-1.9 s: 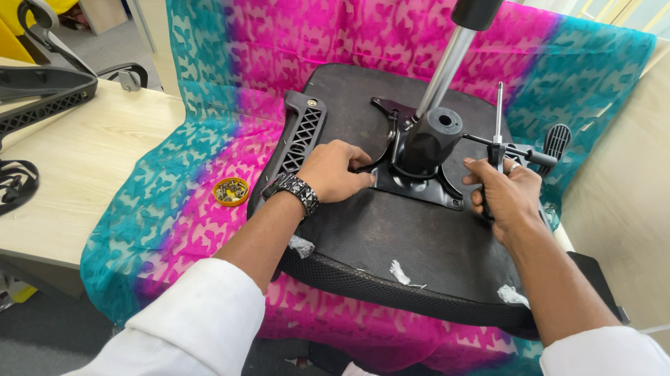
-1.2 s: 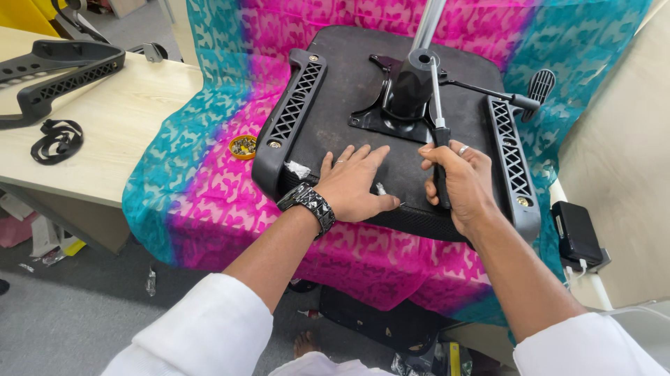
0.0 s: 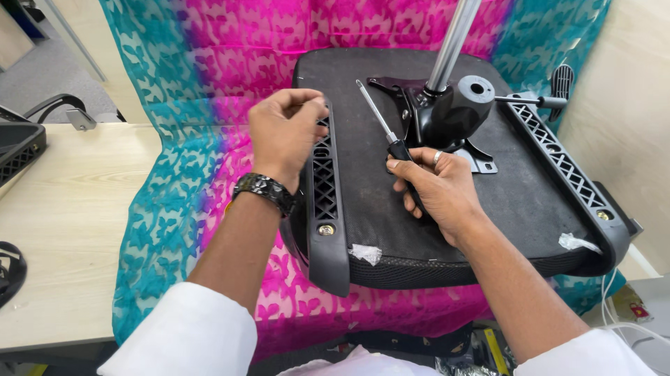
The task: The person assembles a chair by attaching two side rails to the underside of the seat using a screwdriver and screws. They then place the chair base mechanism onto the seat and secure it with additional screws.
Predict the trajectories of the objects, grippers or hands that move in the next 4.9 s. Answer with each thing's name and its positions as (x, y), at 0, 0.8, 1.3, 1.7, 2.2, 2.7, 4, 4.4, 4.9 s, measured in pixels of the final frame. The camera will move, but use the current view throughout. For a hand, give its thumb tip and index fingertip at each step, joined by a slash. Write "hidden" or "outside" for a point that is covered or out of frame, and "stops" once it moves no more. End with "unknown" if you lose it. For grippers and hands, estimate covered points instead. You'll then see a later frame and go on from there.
black-handled screwdriver: (394, 142) (375, 145) (376, 147) (378, 147) (423, 129) (439, 163) (473, 163) stops
small metal screw: hidden hidden hidden hidden (247, 112) (401, 171) hidden hidden hidden
left hand: (318, 100)/(320, 97) (242, 216)/(244, 205) (246, 217)/(246, 211) (243, 213)/(241, 207) (250, 113)/(245, 111) (398, 171)/(398, 164) (462, 195)/(453, 183) (467, 203)/(457, 189) (467, 201)/(456, 188)
right hand: (390, 163)/(390, 164) (375, 162)/(379, 165) (377, 164)/(381, 166) (378, 162)/(381, 166) (418, 152)/(421, 147) (442, 188)/(448, 175) (473, 193)/(473, 187) (475, 196)/(479, 193) (475, 195)/(479, 193)

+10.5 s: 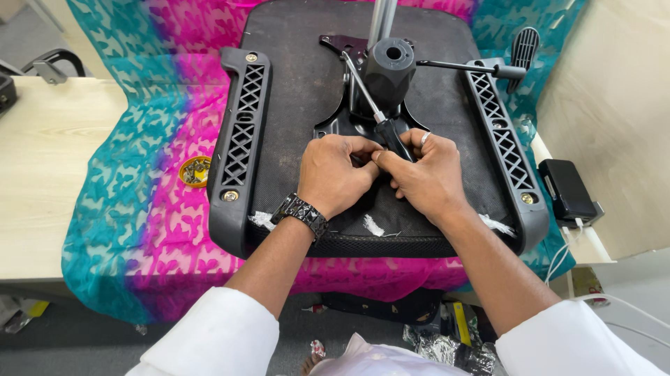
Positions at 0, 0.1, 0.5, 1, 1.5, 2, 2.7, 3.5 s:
black-handled screwdriver: (381, 118) (381, 119) (381, 123) (378, 124) (380, 125) (381, 126) (377, 123) (479, 95)
small metal screw: hidden hidden (372, 152) (370, 149) (371, 150) (370, 147) (371, 149) (390, 132)
left hand: (380, 160)/(380, 151) (381, 159)/(380, 149) (378, 156)/(372, 144) (370, 152)/(364, 139) (372, 154)/(367, 139) (369, 150)/(367, 137) (372, 153)/(367, 140) (391, 136)/(387, 119)
right hand: (380, 153)/(386, 158) (382, 153)/(387, 158) (379, 156)/(388, 159) (380, 157)/(388, 161) (380, 157)/(388, 162) (379, 158)/(388, 164) (380, 156)/(387, 161) (460, 129)/(465, 129)

